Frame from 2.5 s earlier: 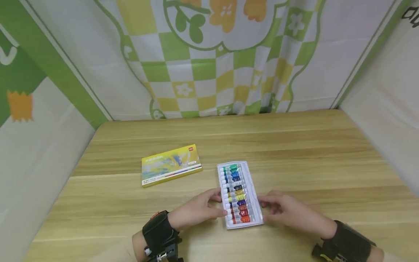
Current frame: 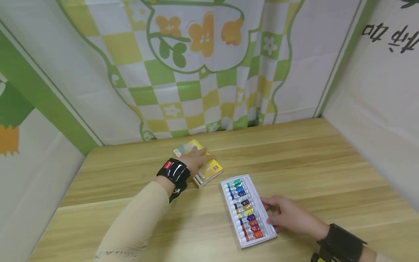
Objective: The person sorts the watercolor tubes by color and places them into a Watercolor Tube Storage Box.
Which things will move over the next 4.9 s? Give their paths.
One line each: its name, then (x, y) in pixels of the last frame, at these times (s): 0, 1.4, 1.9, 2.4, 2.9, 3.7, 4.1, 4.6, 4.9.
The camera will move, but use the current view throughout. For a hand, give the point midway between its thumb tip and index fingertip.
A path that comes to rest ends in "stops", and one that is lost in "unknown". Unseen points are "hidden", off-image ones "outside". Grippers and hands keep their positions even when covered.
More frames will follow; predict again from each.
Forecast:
white tray of watercolor tubes: (247, 210) (246, 202) (245, 203) (242, 204) (242, 203) (239, 202) (236, 196) (233, 192) (231, 190)
yellow watercolor box sleeve: (198, 162) (203, 162) (203, 162) (206, 163) stops
left hand: (200, 162) (206, 165) (207, 170) (209, 169) (210, 169) (210, 171) stops
right hand: (256, 209) (254, 201) (252, 201) (248, 199) (247, 198) (245, 195) (242, 191) (239, 185) (237, 186)

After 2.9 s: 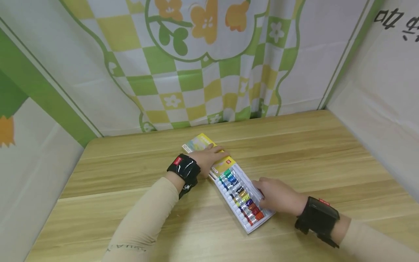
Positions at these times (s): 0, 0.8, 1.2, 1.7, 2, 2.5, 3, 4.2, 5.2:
white tray of watercolor tubes: (244, 196) (241, 195) (237, 190) (235, 186) (233, 184) (229, 179) (231, 181) (227, 180) hidden
left hand: (211, 162) (212, 164) (213, 165) (214, 165) (214, 165) (214, 164) (198, 143) (188, 146) (189, 147)
right hand: (249, 192) (247, 189) (244, 185) (241, 179) (239, 179) (238, 175) (246, 181) (236, 176) (229, 168)

